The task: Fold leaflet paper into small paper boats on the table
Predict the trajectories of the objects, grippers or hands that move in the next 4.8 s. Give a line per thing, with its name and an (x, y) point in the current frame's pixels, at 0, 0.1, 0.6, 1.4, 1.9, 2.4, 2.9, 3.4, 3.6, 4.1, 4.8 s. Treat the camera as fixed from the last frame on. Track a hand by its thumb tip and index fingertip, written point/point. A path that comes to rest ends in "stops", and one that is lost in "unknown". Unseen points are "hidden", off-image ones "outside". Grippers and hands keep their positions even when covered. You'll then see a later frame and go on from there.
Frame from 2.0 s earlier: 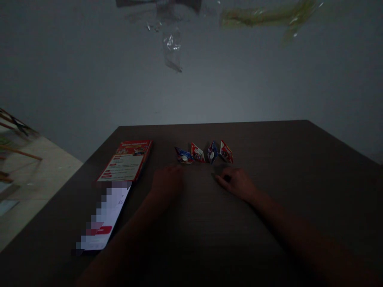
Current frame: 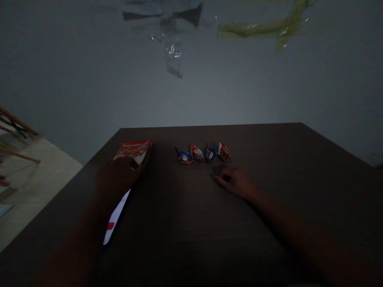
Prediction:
colorful printed leaflet: (129, 157) (132, 159) (191, 203) (214, 198) (211, 195) (216, 196) (218, 184) (222, 187) stops
left hand: (145, 165)/(137, 170) (153, 169)/(147, 172) (216, 199)/(213, 200) (202, 171)/(201, 174) (204, 169)/(201, 177) (213, 178)/(210, 178) (211, 172)/(211, 173) (214, 175)/(213, 177) stops
right hand: (216, 178)/(220, 183) (216, 180)/(219, 184) (217, 204)/(208, 191) (234, 202)/(233, 197) (233, 199)/(231, 193) (230, 189)/(236, 188) (225, 178)/(223, 168) (225, 180)/(224, 170) stops

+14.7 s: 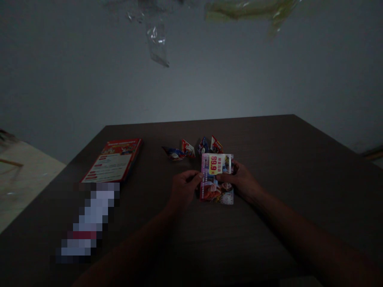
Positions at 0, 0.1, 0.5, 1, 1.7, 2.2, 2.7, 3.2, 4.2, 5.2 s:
colorful printed leaflet: (217, 179) (217, 178) (216, 177) (216, 177) (214, 176) (211, 173) (210, 173) (211, 174) (207, 177) (206, 176)
left hand: (204, 174)/(204, 178) (204, 174)/(204, 177) (203, 173)/(203, 176) (203, 173)/(203, 176) (201, 173)/(202, 175) (198, 170)/(198, 172) (196, 168)/(196, 170) (201, 170)/(200, 168) (205, 174)/(204, 176) (205, 174)/(205, 177)
right hand: (217, 179)/(219, 164) (218, 178)/(219, 163) (218, 178)/(219, 163) (218, 178)/(219, 163) (218, 177)/(220, 162) (221, 173)/(222, 159) (222, 171)/(220, 166) (221, 172)/(220, 167) (219, 176)/(222, 177) (221, 172)/(220, 174)

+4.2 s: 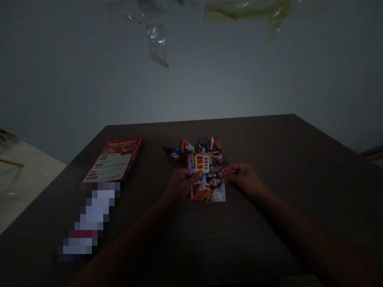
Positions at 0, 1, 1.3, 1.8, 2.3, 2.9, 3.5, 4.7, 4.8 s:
right hand: (218, 176)/(221, 177) (220, 171)/(220, 173) (220, 171)/(220, 174) (221, 170)/(220, 171) (222, 168)/(220, 169) (223, 167)/(221, 168) (223, 166)/(222, 167) stops

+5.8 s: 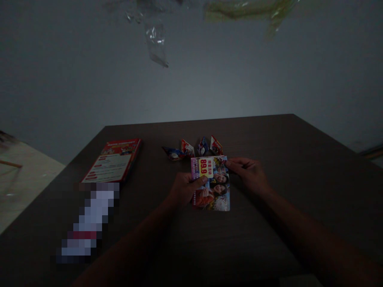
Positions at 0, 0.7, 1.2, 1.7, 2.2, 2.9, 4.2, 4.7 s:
colorful printed leaflet: (211, 183) (211, 184) (211, 185) (207, 180) (204, 177) (207, 174) (205, 177) (206, 178)
left hand: (208, 179)/(207, 180) (208, 180)/(208, 183) (209, 180)/(209, 184) (206, 176)/(205, 179) (202, 175)/(203, 175) (189, 160)/(198, 172) (208, 179)/(208, 175) (209, 179)/(208, 176)
right hand: (226, 164)/(225, 164) (227, 162)/(225, 163) (228, 161)/(226, 162) (227, 165)/(224, 161) (224, 178)/(216, 175) (228, 172)/(223, 171) (219, 177)/(219, 179) (220, 175)/(219, 175)

